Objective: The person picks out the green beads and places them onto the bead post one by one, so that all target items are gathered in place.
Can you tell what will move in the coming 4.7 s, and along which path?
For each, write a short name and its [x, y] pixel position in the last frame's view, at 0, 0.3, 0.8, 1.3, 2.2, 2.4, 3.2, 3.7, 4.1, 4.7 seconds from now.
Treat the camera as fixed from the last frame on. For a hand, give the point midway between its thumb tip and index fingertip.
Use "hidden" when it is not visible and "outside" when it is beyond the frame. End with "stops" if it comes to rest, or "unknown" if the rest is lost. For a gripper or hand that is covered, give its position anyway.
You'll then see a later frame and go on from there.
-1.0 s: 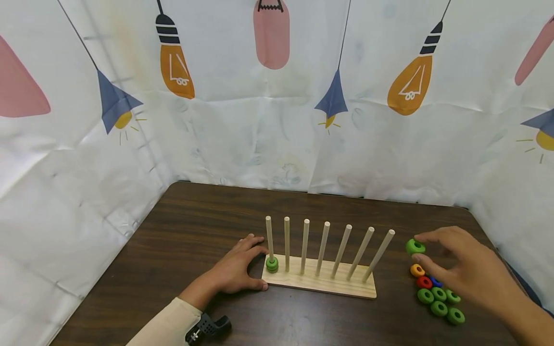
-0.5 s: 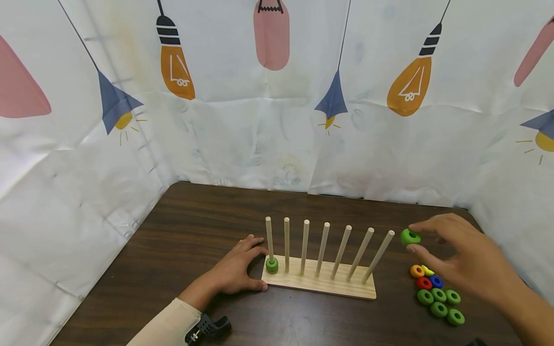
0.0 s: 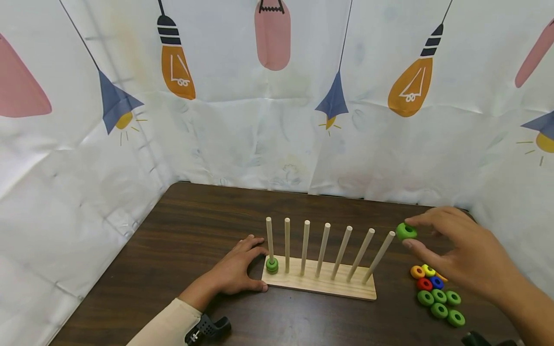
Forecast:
green wooden bead: [406, 232] [402, 229] [390, 228] [381, 227] [364, 226] [360, 226] [347, 223] [337, 222] [331, 222] [320, 221]
right hand: [402, 239] [398, 237] [388, 236] [374, 234] [357, 231] [353, 230] [338, 227] [330, 226] [324, 226] [313, 225]

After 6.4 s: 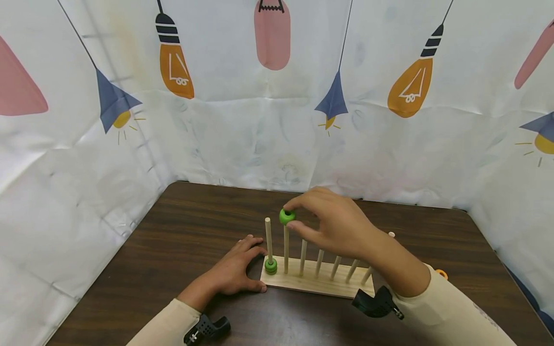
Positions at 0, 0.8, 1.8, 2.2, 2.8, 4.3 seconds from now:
green wooden bead: [287, 216] [268, 216] [271, 260] stops
right hand: [278, 221] [259, 222] [330, 220] [367, 221] [416, 244] [439, 323]

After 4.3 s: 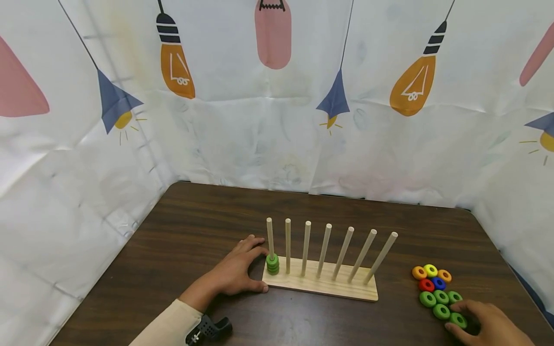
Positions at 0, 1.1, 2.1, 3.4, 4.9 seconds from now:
green wooden bead: [458, 320] [433, 275] [419, 243] [408, 228] [373, 228]
right hand: [443, 324] [421, 281] [410, 250] [397, 234] [359, 233]

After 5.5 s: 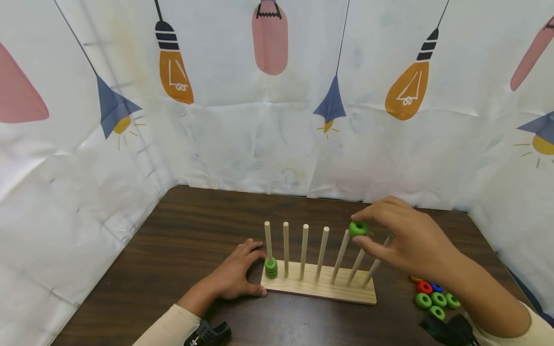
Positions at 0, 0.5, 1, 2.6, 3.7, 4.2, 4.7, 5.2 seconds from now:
green wooden bead: [358, 229] [349, 227] [341, 226] [314, 222] [295, 220] [283, 220] [273, 218] [266, 220]
right hand: [346, 233] [336, 232] [330, 232] [302, 228] [282, 225] [271, 225] [261, 223] [255, 224]

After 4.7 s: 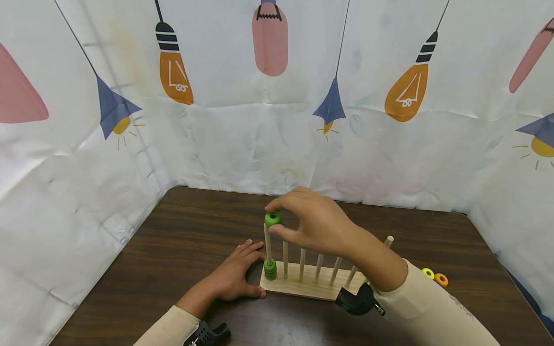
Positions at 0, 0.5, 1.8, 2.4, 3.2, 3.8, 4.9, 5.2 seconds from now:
green wooden bead: [273, 219] [266, 221] [269, 260] stops
green wooden bead: hidden hidden hidden [436, 315] [436, 315] [436, 315] [432, 312] [425, 304]
right hand: [260, 224] [254, 225] [349, 223] [398, 235] [426, 295] [432, 319] [421, 317] [415, 309]

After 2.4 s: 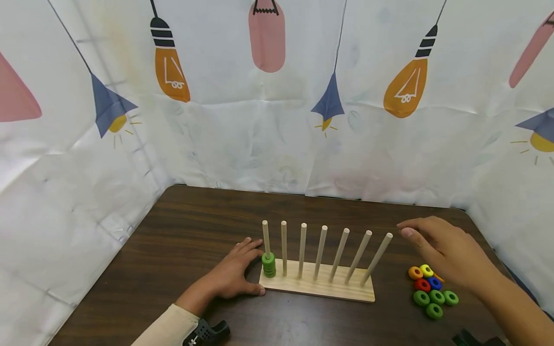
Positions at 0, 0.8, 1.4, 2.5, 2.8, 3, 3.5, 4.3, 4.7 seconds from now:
green wooden bead: [435, 311] [435, 311] [435, 311] [431, 308] [423, 300] [415, 290] [409, 273] [410, 252] [409, 246]
right hand: [397, 232] [425, 292] [430, 315] [420, 313] [414, 306] [408, 299] [400, 279] [402, 260] [401, 253]

